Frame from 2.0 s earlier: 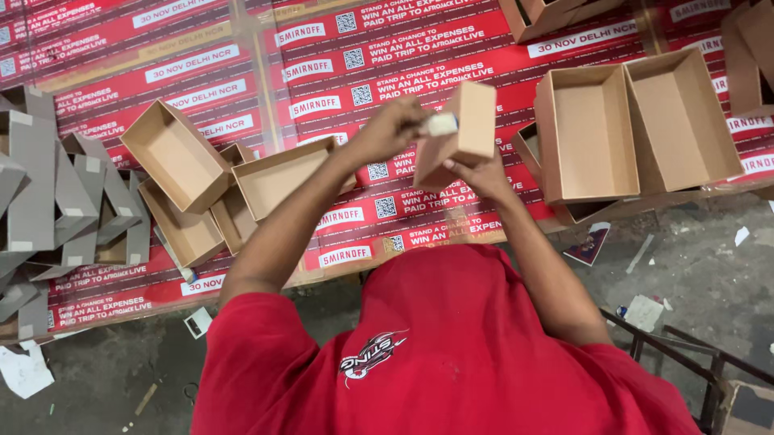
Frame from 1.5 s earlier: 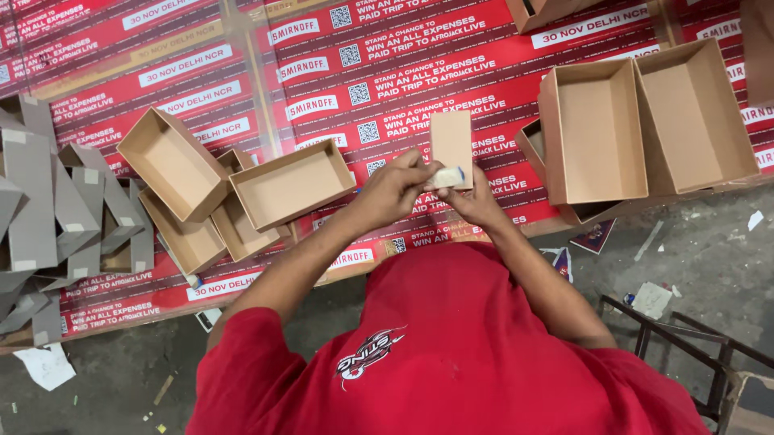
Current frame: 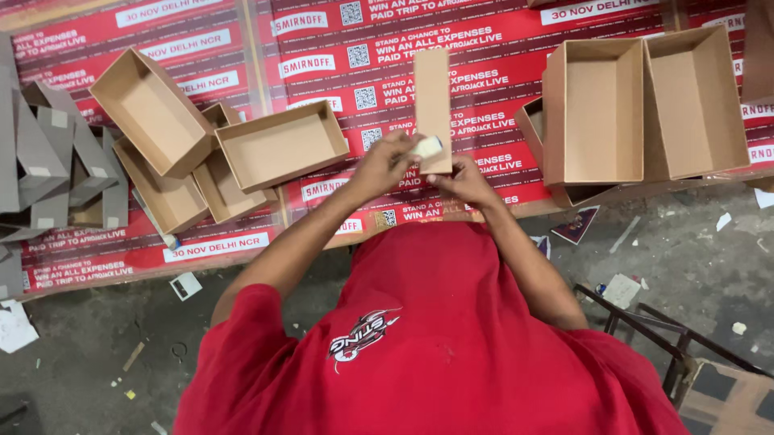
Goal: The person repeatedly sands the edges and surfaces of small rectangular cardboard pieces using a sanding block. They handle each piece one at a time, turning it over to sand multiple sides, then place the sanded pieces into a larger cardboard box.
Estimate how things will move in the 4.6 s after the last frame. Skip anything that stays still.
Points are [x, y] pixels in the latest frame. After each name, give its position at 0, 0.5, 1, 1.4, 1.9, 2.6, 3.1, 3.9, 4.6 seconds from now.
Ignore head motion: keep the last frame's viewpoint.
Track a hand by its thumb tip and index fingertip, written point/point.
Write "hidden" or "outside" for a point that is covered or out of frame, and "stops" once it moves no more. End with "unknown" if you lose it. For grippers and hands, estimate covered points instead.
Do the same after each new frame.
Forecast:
sanding block with blue handle: [423, 149] [415, 26] [385, 193] [397, 200] [345, 175] [326, 188] [318, 96] [389, 191] [336, 117]
open brown cardboard box: [433, 109] [437, 110] [434, 94] [695, 58] [674, 39] [661, 63] stops
open brown cardboard box: [283, 145] [283, 145] [283, 145] [283, 145] [283, 145] [340, 134] [360, 133] stops
left hand: [419, 157]/[425, 144] [426, 34]/[425, 31] [382, 200]/[394, 185] [397, 204]/[400, 189] [349, 176]/[348, 171] [324, 203]/[319, 178] [318, 98]/[313, 100] [389, 190]/[396, 179] [327, 128]/[328, 108]
right hand: [431, 180]/[428, 172] [436, 180]/[433, 169] [459, 185]/[455, 170] [721, 139]/[712, 133] [642, 122]/[643, 63] [379, 187]/[372, 171] [389, 189]/[384, 167] [392, 189]/[384, 159] [379, 179]/[376, 156]

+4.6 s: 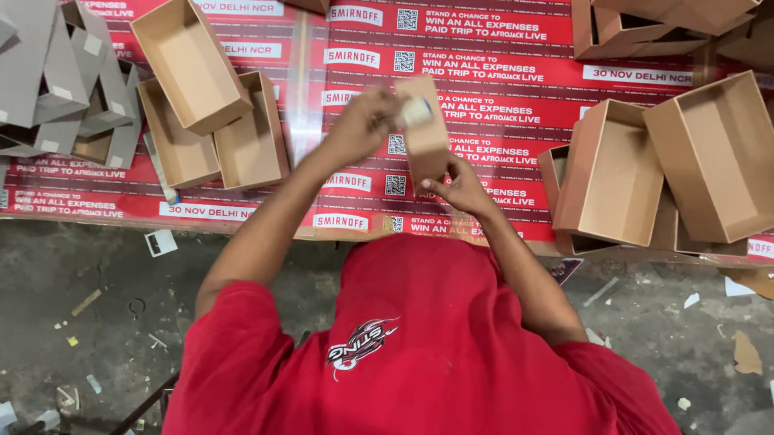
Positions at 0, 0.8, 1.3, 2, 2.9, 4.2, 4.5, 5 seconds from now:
sanding block with blue handle: [411, 114] [449, 99] [460, 171] [452, 192] [478, 195] [480, 125] [518, 113] [459, 160]
open brown cardboard box: [423, 133] [450, 147] [444, 139] [448, 135] [461, 128] [488, 158] [493, 160] [524, 145]
left hand: [399, 122]/[407, 104] [451, 87]/[449, 78] [462, 162]/[462, 152] [445, 187]/[459, 174] [471, 201]/[485, 189] [499, 126]/[488, 118] [509, 121]/[523, 110] [449, 174]/[465, 154]
right hand: [424, 186]/[426, 163] [434, 188]/[437, 168] [444, 183]/[444, 164] [448, 200]/[446, 187] [459, 200]/[459, 185] [463, 194]/[474, 174] [468, 198]/[482, 169] [475, 208]/[486, 184]

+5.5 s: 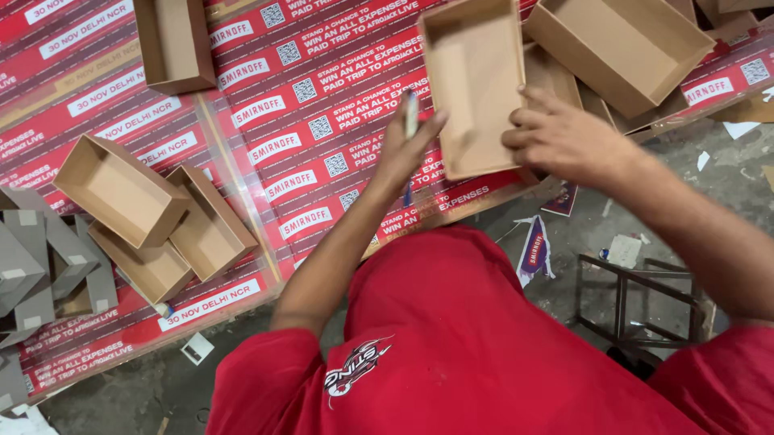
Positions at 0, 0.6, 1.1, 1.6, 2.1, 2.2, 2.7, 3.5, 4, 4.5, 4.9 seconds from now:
sanding block with blue handle: [411, 121] [492, 112] [137, 195] [245, 191] [311, 209] [299, 223] [255, 172] [300, 69] [364, 224] [282, 75] [345, 186]
open brown cardboard box: [476, 87] [550, 89] [522, 90] stops
open brown cardboard box: [118, 191] [118, 191] [47, 210] [164, 177] [280, 151] [288, 149] [296, 129] [347, 155] [338, 156] [331, 145] [335, 151]
left hand: [437, 118]/[415, 95] [521, 113]/[471, 82] [156, 194]/[104, 191] [247, 208]/[229, 191] [322, 205]/[307, 200] [309, 211]/[301, 209] [268, 185]/[251, 164] [297, 83]/[306, 64] [356, 224]/[368, 211] [272, 93]/[276, 72] [327, 193]/[340, 164]
right hand: [537, 159]/[518, 158] [638, 160]/[628, 112] [389, 211]/[380, 194] [310, 236]/[292, 221] [338, 195]/[319, 174] [328, 206]/[312, 178] [314, 191]/[322, 182] [376, 213]/[370, 192] [362, 220]/[363, 196] [354, 200]/[353, 180] [349, 197]/[354, 168]

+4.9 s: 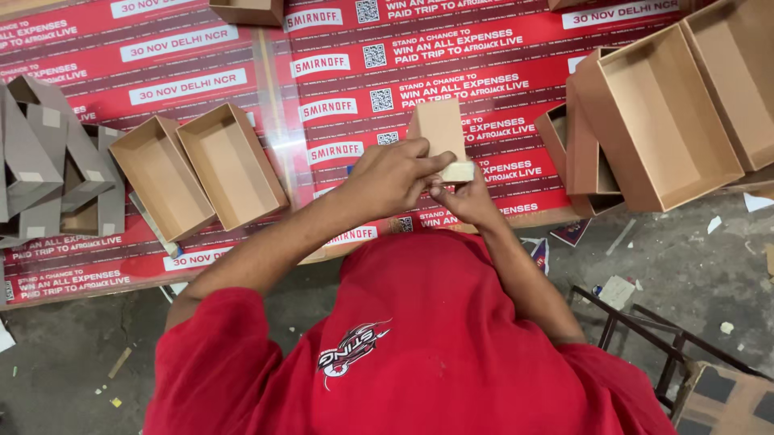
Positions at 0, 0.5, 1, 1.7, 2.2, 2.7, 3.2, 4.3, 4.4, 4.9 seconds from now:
sanding block with blue handle: [447, 173] [441, 103] [423, 105] [421, 104] [425, 87] [426, 124] [432, 102] [413, 49] [428, 91] [452, 70]
open brown cardboard box: [439, 135] [440, 148] [439, 140] [424, 133] [427, 132] [427, 135] [448, 127] [443, 133] [445, 139] [455, 120]
left hand: [427, 175]/[449, 150] [432, 115]/[446, 100] [406, 111]/[419, 95] [409, 114]/[413, 95] [430, 90]/[424, 91] [425, 121]/[410, 118] [420, 113]/[428, 101] [418, 64]/[420, 55] [421, 99]/[424, 88] [444, 79]/[451, 64]
right hand: [433, 183]/[442, 156] [422, 184]/[430, 153] [451, 166]/[435, 146] [430, 189]/[429, 168] [428, 185]/[427, 170] [432, 185]/[431, 165] [441, 172]/[446, 152] [453, 171]/[448, 154] [449, 175]/[447, 158] [446, 180]/[447, 168]

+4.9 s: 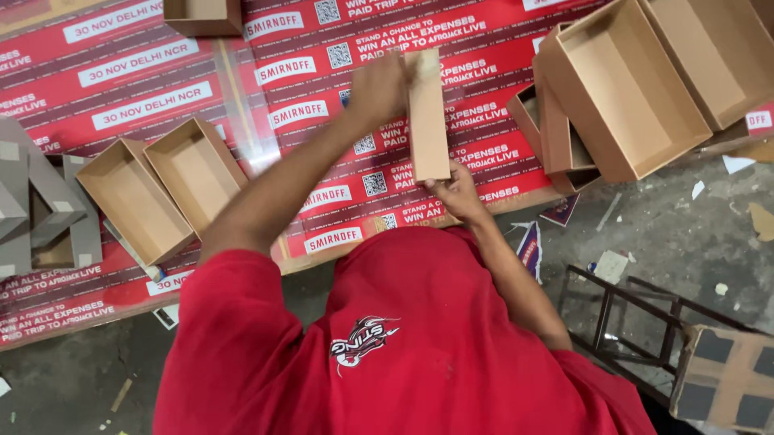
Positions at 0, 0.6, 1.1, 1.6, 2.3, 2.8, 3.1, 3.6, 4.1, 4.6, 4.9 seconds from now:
sanding block with blue handle: [415, 66] [440, 166] [423, 85] [447, 148] [457, 172] [387, 150] [419, 191] [401, 90] [419, 147] [365, 132] [404, 80]
open brown cardboard box: [427, 116] [424, 102] [426, 129] [435, 137] [440, 137] [412, 121] [402, 139] [411, 142] [405, 131] [415, 142] [419, 149]
left hand: [408, 76]/[413, 60] [424, 168]/[433, 156] [412, 96]/[416, 75] [433, 161]/[446, 132] [445, 178]/[456, 163] [382, 164]/[389, 144] [408, 202]/[419, 183] [393, 94]/[389, 83] [417, 154]/[422, 148] [356, 147]/[363, 129] [414, 87]/[419, 80]
right hand: [427, 177]/[426, 164] [428, 180]/[431, 156] [433, 171]/[433, 148] [440, 184]/[438, 168] [439, 184]/[441, 167] [427, 191]/[428, 167] [416, 214]/[416, 196] [415, 198]/[414, 193] [416, 195]/[416, 188] [433, 197]/[477, 168] [427, 201]/[472, 144]

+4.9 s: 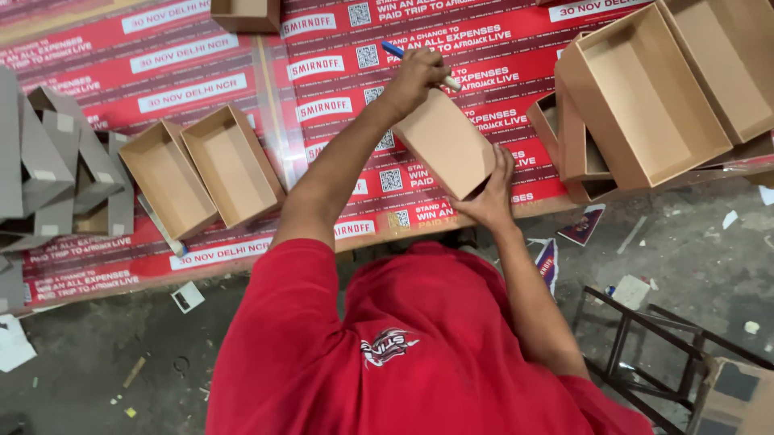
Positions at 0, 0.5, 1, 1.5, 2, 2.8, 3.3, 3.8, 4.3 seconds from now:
sanding block with blue handle: [433, 74] [393, 105] [445, 205] [483, 155] [453, 151] [360, 136] [380, 117] stops
open brown cardboard box: [444, 143] [439, 139] [430, 134] [421, 129] [399, 142] [442, 123] [473, 110] outside outside
left hand: [442, 81]/[449, 75] [391, 112]/[401, 105] [437, 210]/[444, 196] [489, 161]/[484, 151] [467, 173]/[475, 160] [401, 154]/[396, 126] [470, 181]/[464, 137] [702, 137]/[728, 51] [756, 138]/[764, 25]
right hand: [448, 196]/[498, 141] [449, 192]/[493, 143] [443, 190]/[495, 138] [449, 189]/[505, 144] [442, 199]/[497, 137] [499, 144]/[477, 161] [497, 155]/[490, 162] outside/[713, 123] [758, 154]/[751, 154]

